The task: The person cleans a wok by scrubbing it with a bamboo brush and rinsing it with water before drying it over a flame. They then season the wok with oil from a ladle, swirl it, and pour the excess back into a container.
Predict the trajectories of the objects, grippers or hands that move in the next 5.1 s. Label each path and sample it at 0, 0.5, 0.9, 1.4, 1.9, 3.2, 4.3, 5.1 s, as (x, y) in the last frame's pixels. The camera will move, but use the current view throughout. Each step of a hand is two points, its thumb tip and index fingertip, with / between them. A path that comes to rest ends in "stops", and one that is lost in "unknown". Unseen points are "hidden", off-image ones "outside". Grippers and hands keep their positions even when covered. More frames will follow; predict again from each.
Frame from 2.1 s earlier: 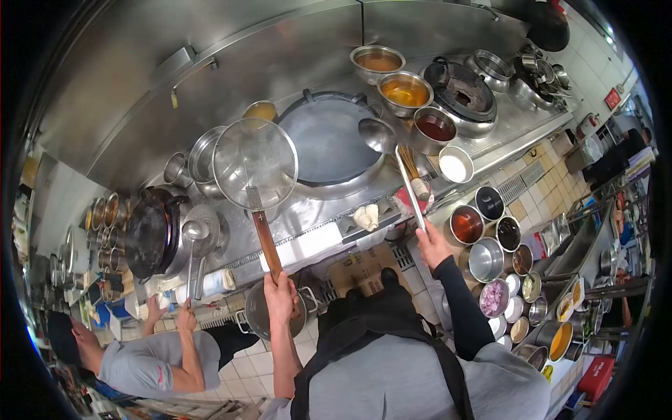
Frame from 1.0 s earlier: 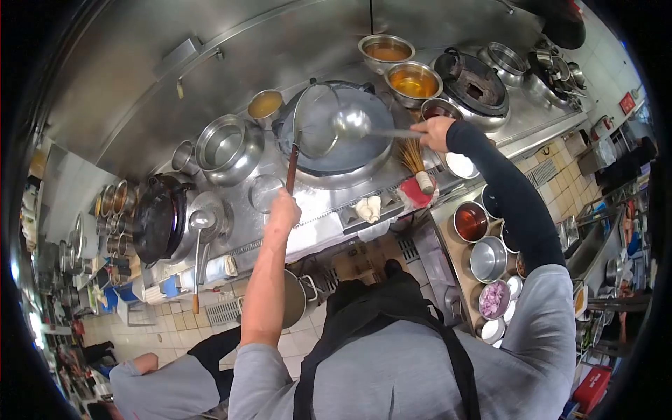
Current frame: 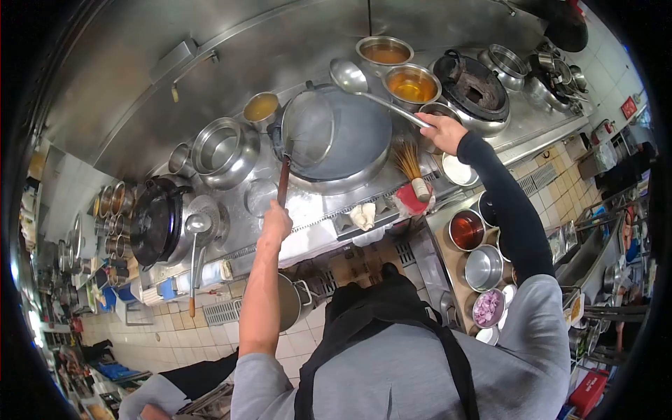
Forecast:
wire mesh strainer with wooden handle: (304, 138) (305, 136) (303, 135) (302, 137) (269, 140) (269, 164) (245, 158) (258, 207)
long-handled steel ladle: (376, 98) (384, 94) (395, 100) (408, 121) (404, 113) (381, 195) (436, 157) (365, 151)
left hand: (286, 211)/(276, 207) (285, 208)/(276, 204) (285, 207)/(277, 204) (289, 209)/(279, 207) (286, 226)/(283, 232) (276, 265)/(274, 269) (289, 241)/(289, 247) (276, 267)/(278, 271)
right hand: (423, 133)/(417, 116) (435, 126)/(429, 108) (442, 119)/(437, 108) (445, 130)/(439, 120) (424, 144)/(425, 136) (395, 259)/(393, 253) (447, 236)/(443, 218) (394, 230)/(396, 226)

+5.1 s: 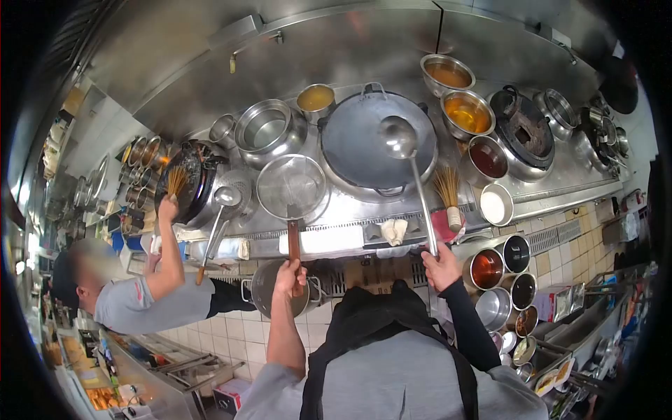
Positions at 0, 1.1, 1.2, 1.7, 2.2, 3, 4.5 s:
long-handled steel ladle: (415, 171) (239, 98) (260, 110) (264, 132) (297, 133) (412, 200) (430, 217)
swivel faucet spout: (250, 43) (256, 48) (259, 54) stops
left hand: (297, 260)/(298, 264) (310, 349)/(313, 353) (316, 353)/(317, 357) (299, 339)/(304, 342) (318, 351)/(314, 353) (307, 321)/(308, 322) (322, 324)/(323, 325)
right hand: (424, 255)/(426, 251) (252, 131)/(257, 136) (268, 145)/(268, 150) (273, 132)/(277, 133) (321, 141)/(317, 147) (446, 242)/(433, 243) (448, 280)/(443, 273)

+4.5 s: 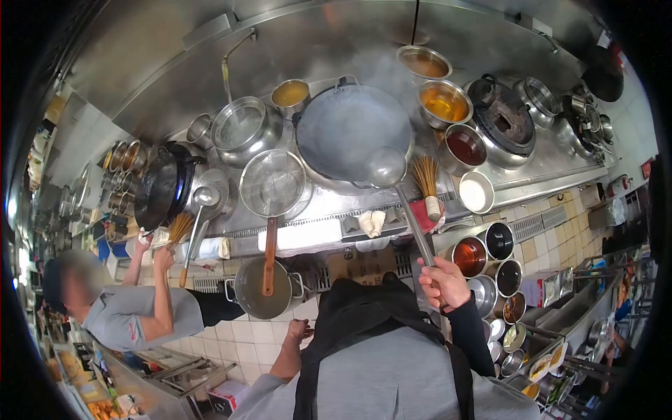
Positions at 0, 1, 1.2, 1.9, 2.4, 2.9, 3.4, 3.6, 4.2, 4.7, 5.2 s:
long-handled steel ladle: (404, 206) (334, 138) (319, 106) (237, 133) (278, 140) (360, 186) (381, 204) (389, 203) (408, 206) (392, 206) (392, 204)
left hand: (306, 320)/(307, 321) (281, 321)/(283, 324) (285, 330)/(286, 332) (296, 346)/(298, 348) (295, 342)/(294, 344) (284, 314)/(286, 316) (300, 316)/(300, 317) (299, 311)/(300, 313) (304, 312)/(304, 311) (301, 306)/(302, 308) (296, 312)/(297, 313)
right hand: (426, 269)/(421, 262) (346, 179)/(348, 182) (314, 154)/(320, 156) (243, 133)/(249, 133) (304, 146)/(300, 154) (395, 213)/(386, 220) (408, 254)/(399, 254) (415, 261)/(408, 259) (419, 269)/(415, 265) (411, 271)/(407, 266) (409, 274)/(406, 269)

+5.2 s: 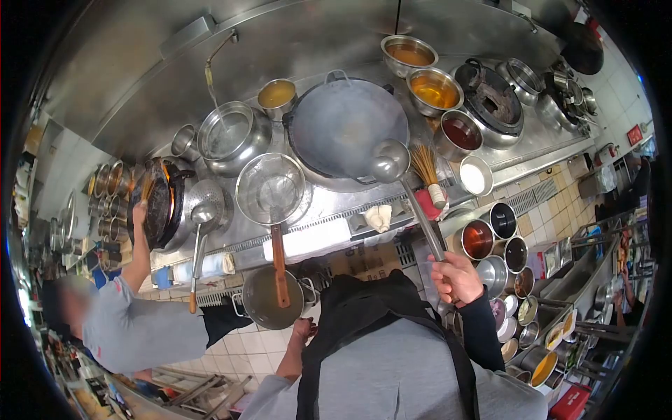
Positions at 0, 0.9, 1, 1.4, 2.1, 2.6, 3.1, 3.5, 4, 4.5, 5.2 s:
long-handled steel ladle: (412, 198) (309, 121) (278, 124) (235, 133) (298, 147) (379, 186) (419, 195) (438, 184) (416, 195) (402, 152) (242, 130)
left hand: (312, 317)/(313, 319) (301, 324)/(304, 327) (309, 332)/(307, 335) (336, 345)/(333, 348) (298, 328)/(301, 330) (302, 317)/(303, 319) (316, 311)/(317, 312) (318, 309)/(319, 310) (319, 305)/(319, 307) (306, 320)/(306, 321) (296, 330)/(307, 331)
right hand: (437, 265)/(433, 261) (331, 168)/(334, 168) (297, 152)/(306, 155) (243, 154)/(249, 156) (333, 159)/(326, 167) (419, 225)/(405, 228) (451, 247)/(441, 243) (463, 246)/(457, 241) (451, 258)/(444, 253) (418, 233)/(415, 222) (254, 147)/(258, 148)

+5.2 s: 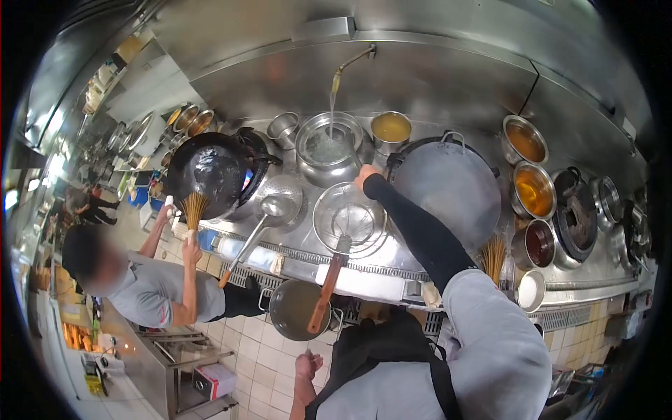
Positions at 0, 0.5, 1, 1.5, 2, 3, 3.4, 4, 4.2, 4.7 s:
wire mesh strainer with wooden handle: (349, 225) (349, 226) (336, 195) (346, 222) stops
long-handled steel ladle: (350, 154) (376, 170) (466, 251) (472, 300) (480, 308) (500, 310) (506, 316) (505, 309) (503, 307) (516, 296)
left hand: (307, 350)/(315, 355) (320, 301)/(328, 302) (301, 281)/(296, 262) (334, 304)/(335, 303) (360, 286)/(355, 274) (445, 274)/(448, 261) (445, 272)/(448, 259) (438, 262)/(440, 253) (435, 261)/(436, 252) (454, 274)/(454, 265)
right hand: (354, 176)/(357, 178) (402, 188)/(394, 192) (484, 287)/(473, 287) (480, 344)/(470, 341) (484, 364)/(477, 356) (493, 372)/(489, 363) (493, 373)/(490, 365) (491, 374)/(488, 366) (491, 372)/(489, 367) (508, 364)/(508, 356)

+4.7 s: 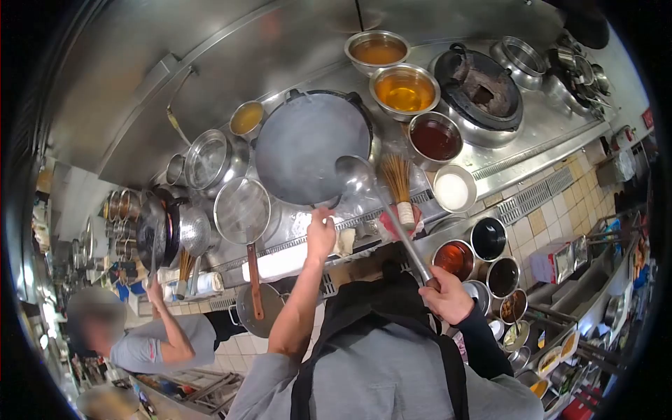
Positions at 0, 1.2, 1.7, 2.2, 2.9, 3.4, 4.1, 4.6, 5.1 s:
long-handled steel ladle: (388, 212) (302, 166) (206, 155) (201, 174) (223, 177) (266, 167) (296, 181) (206, 166) (195, 180)
crumpled white cloth: (345, 241) (320, 212) (282, 272) (257, 306) (261, 279) (268, 283) (265, 278) (246, 301) (244, 305)
left hand: (330, 218)/(327, 210) (312, 198)/(323, 207) (270, 262)/(283, 262) (247, 300)/(254, 295) (252, 274)/(260, 269) (262, 280)/(270, 276) (257, 273)/(266, 271) (237, 296)/(237, 284) (235, 300)/(236, 290)
right hand: (422, 291)/(422, 281) (334, 243)/(335, 229) (225, 178)/(231, 177) (205, 174)/(207, 175) (249, 180)/(249, 190) (294, 168)/(291, 177) (320, 224)/(323, 224) (224, 185)/(229, 181) (211, 180)/(209, 187)

